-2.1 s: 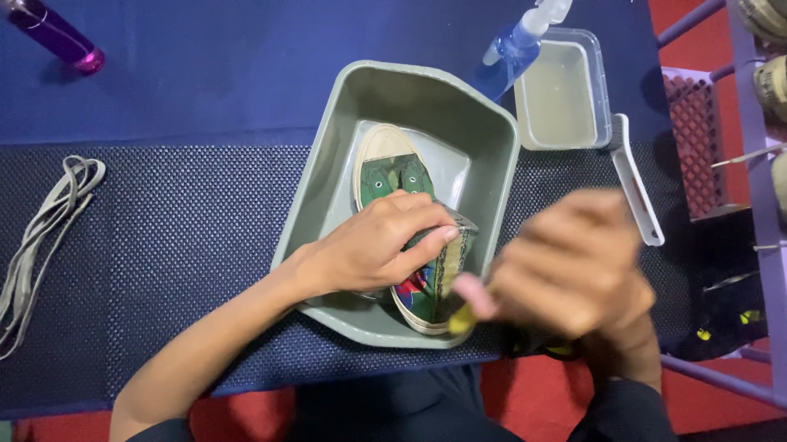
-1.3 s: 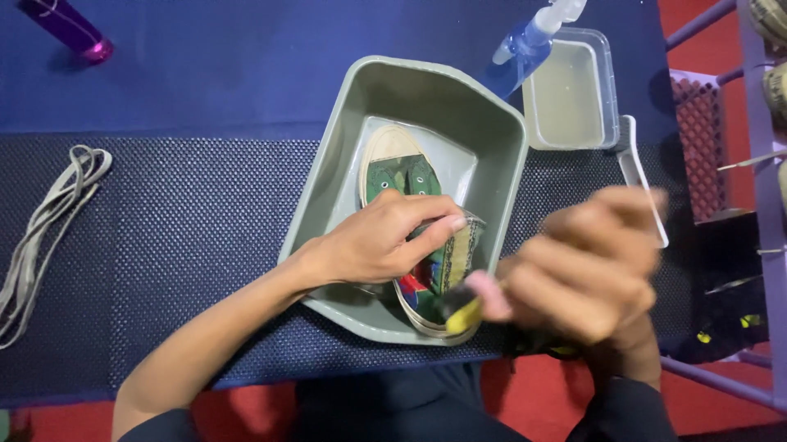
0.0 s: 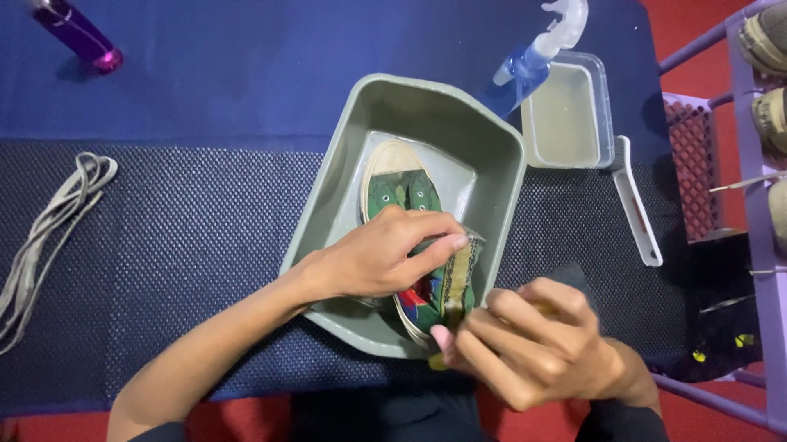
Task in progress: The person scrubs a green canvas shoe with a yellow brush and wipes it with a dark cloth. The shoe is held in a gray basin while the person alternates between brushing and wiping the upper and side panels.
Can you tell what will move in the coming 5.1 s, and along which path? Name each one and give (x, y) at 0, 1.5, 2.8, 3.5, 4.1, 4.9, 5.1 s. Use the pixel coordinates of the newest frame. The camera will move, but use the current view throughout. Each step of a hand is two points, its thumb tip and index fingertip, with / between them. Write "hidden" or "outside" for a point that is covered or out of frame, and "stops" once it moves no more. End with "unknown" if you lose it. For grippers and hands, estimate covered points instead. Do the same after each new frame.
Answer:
yellow brush: (477, 336) (520, 292) (503, 287) (502, 271) (507, 253) (510, 265) (503, 284)
left hand: (460, 245)/(457, 254) (460, 245)/(456, 255) (461, 245)/(444, 261) (455, 238)/(442, 269) (446, 234)/(471, 262) (448, 239)/(462, 259) (455, 246)/(420, 266)
right hand: (435, 328)/(487, 354) (501, 259)/(551, 277) (471, 260)/(528, 278) (506, 224)/(540, 242) (517, 208)/(549, 237) (502, 227)/(541, 248) (474, 251)/(528, 271)

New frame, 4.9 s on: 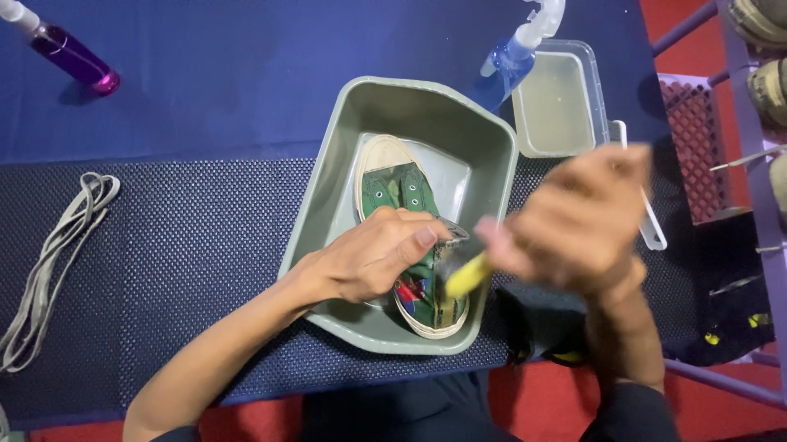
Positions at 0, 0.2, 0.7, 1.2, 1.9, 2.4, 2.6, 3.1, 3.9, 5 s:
yellow brush: (497, 254) (490, 274) (493, 279) (493, 278) (478, 311) (499, 322) (485, 334) (497, 322) (492, 319) (500, 313)
left hand: (431, 231)/(453, 252) (442, 238)/(411, 260) (449, 247)/(441, 261) (449, 242)/(435, 258) (450, 237)/(432, 257) (448, 230)/(430, 262) (449, 231)/(422, 259) (453, 237)/(428, 260) (458, 250)/(446, 257) (456, 249)/(444, 260)
right hand: (486, 217)/(528, 236) (460, 243)/(516, 259) (461, 248)/(516, 271) (461, 245)/(514, 262) (445, 299)/(506, 311) (477, 291)/(524, 306) (450, 321)/(514, 342) (470, 294)/(523, 309) (473, 282)/(522, 310) (472, 287)/(530, 303)

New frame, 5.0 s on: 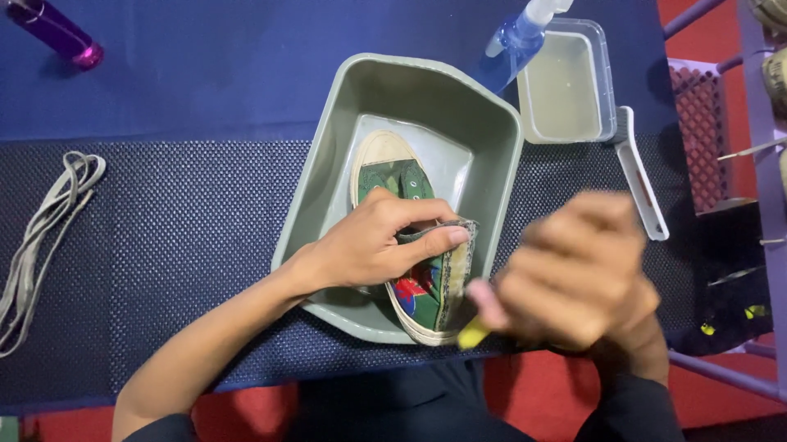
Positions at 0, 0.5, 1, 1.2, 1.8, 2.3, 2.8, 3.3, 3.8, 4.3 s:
yellow brush: (505, 306) (512, 300) (518, 285) (517, 281) (505, 278) (501, 255) (494, 247) (502, 228) (513, 219) (534, 210)
left hand: (459, 237)/(446, 249) (461, 236)/(452, 250) (458, 235)/(453, 248) (458, 233)/(450, 252) (454, 233)/(461, 241) (441, 220)/(471, 239) (427, 216)/(471, 230) (422, 212)/(476, 227) (425, 217)/(471, 240) (424, 216)/(476, 226)
right hand: (477, 278)/(536, 295) (490, 271)/(544, 284) (506, 242)/(554, 272) (514, 238)/(556, 265) (486, 238)/(531, 261) (498, 204)/(532, 237) (498, 201)/(531, 224) (527, 179)/(553, 208) (542, 169)/(564, 200) (561, 154)/(580, 184)

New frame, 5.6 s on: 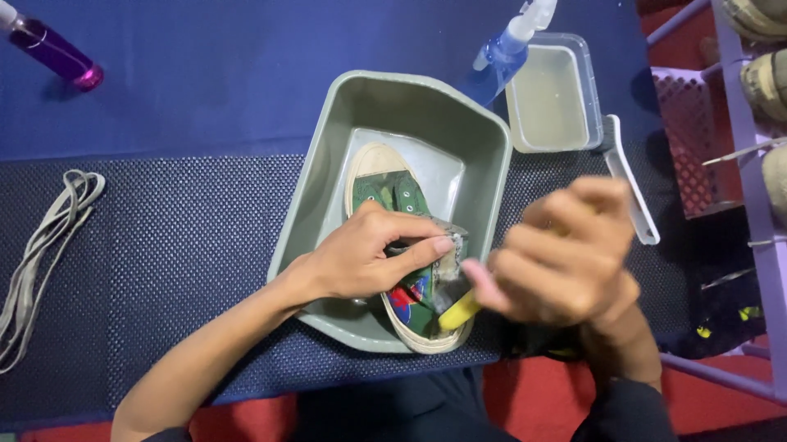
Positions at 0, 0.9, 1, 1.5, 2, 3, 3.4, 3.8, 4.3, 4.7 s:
yellow brush: (489, 290) (476, 324) (479, 320) (481, 319) (491, 310) (499, 265) (502, 251) (481, 265) (488, 252) (482, 261)
left hand: (447, 247)/(447, 259) (446, 244)/(433, 260) (446, 244)/(435, 259) (447, 245)/(440, 260) (446, 244)/(437, 258) (444, 241)/(422, 262) (435, 234)/(435, 264) (420, 234)/(446, 266) (415, 229)/(460, 260) (416, 235)/(455, 266)
right hand: (467, 259)/(518, 274) (440, 308)/(503, 319) (440, 307)/(514, 322) (441, 299)/(511, 308) (464, 274)/(515, 286) (487, 235)/(532, 253) (519, 213)/(542, 229) (471, 226)/(506, 252) (500, 212)/(525, 228) (483, 224)/(509, 239)

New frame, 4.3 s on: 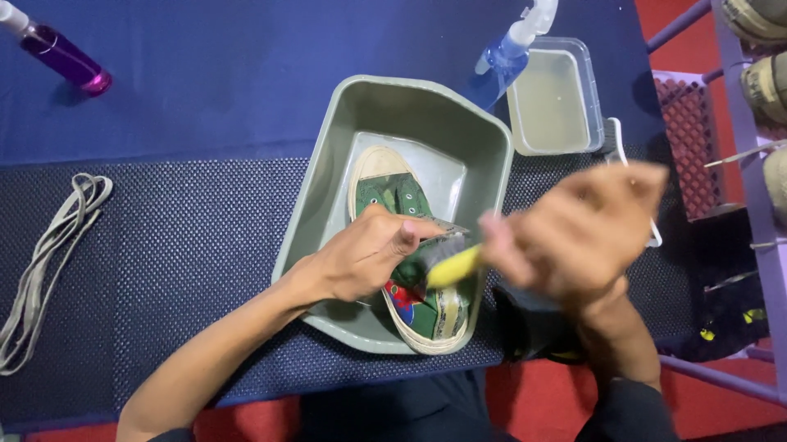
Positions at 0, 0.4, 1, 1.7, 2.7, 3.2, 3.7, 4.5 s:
yellow brush: (487, 254) (482, 263) (507, 237) (496, 263) (497, 272) (495, 300) (489, 311) (487, 333)
left hand: (416, 232)/(460, 263) (416, 237)/(455, 269) (419, 234)/(457, 266) (418, 233)/(461, 254) (441, 246)/(412, 269) (442, 250)/(440, 261) (445, 244)/(419, 261) (438, 237)/(431, 255)
right hand: (499, 215)/(524, 231) (482, 227)/(508, 242) (522, 191)/(541, 210) (508, 225)/(535, 247) (490, 228)/(528, 242) (467, 263)/(517, 269) (463, 287)/(520, 296) (450, 312)/(513, 333)

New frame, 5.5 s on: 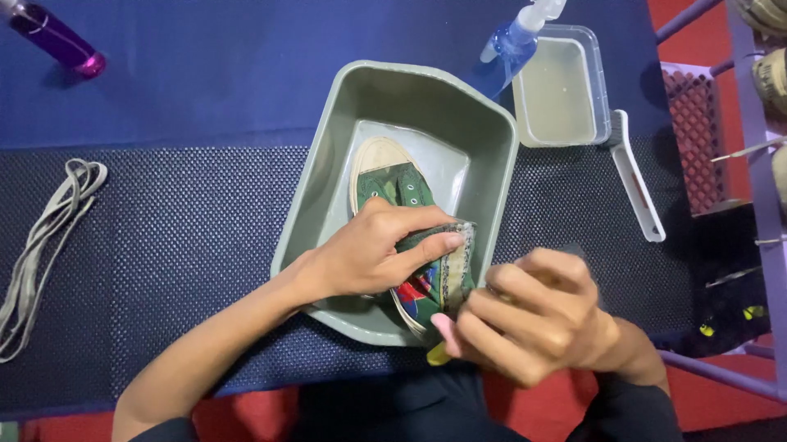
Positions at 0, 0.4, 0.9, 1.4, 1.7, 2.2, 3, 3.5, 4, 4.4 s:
yellow brush: (473, 333) (493, 312) (486, 323) (488, 325) (473, 336) (450, 336) (456, 321) (494, 319) (510, 297) (497, 316)
left hand: (456, 242)/(455, 244) (455, 243)/(457, 241) (454, 247)/(455, 238) (456, 251)/(458, 239) (456, 251)/(460, 239) (456, 253)/(458, 244) (454, 252)/(447, 249) (455, 251)/(455, 249) (455, 243)/(455, 243) (440, 243)/(439, 249)
right hand: (439, 315)/(496, 335) (482, 276)/(520, 308) (473, 279)/(514, 325) (465, 287)/(512, 330) (434, 308)/(492, 344) (407, 318)/(468, 337) (421, 296)/(470, 322) (466, 287)/(513, 305) (482, 258)/(536, 279) (486, 284)/(521, 299)

